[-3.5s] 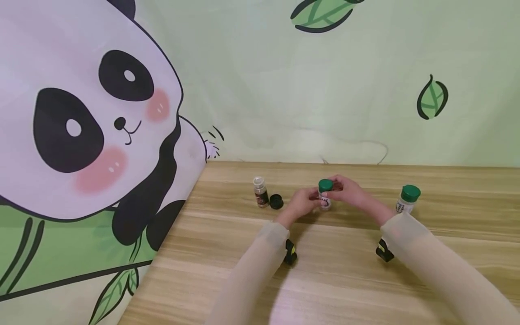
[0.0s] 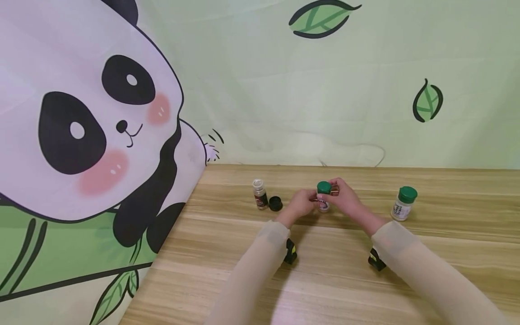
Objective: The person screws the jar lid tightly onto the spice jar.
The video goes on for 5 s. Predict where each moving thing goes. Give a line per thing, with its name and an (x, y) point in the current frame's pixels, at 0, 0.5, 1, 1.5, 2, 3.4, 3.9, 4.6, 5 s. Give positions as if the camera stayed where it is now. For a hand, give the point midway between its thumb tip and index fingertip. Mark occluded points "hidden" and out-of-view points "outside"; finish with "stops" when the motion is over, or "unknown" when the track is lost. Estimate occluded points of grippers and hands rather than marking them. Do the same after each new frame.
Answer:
right hand: (315, 188) (315, 187) (315, 188) (315, 189) (315, 188) (315, 188) (315, 188) (321, 187) (329, 191)

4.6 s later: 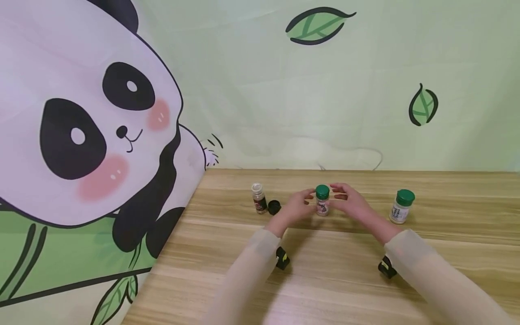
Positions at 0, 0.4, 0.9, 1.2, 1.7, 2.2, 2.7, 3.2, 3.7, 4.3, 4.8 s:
left hand: (310, 195) (307, 200) (297, 210) (288, 213) (273, 216) (260, 213) (252, 208) (249, 201) (250, 194) (255, 191) (258, 191)
right hand: (320, 190) (327, 194) (327, 206) (320, 209) (305, 210) (294, 208) (285, 205) (279, 200) (279, 199) (275, 200) (273, 200)

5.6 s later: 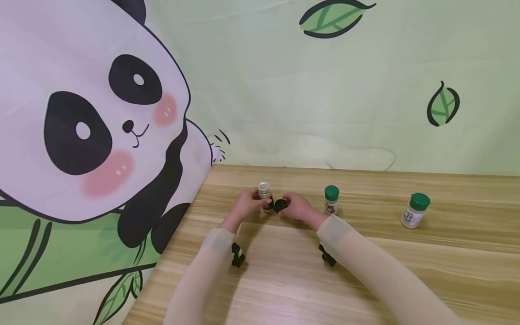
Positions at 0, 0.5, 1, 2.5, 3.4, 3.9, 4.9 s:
black jar lid: (281, 206) (281, 205) (281, 205) (276, 187) (274, 182) (269, 182) (264, 184)
right hand: (277, 202) (278, 202) (277, 201) (272, 186) (266, 182) (262, 181) (259, 185)

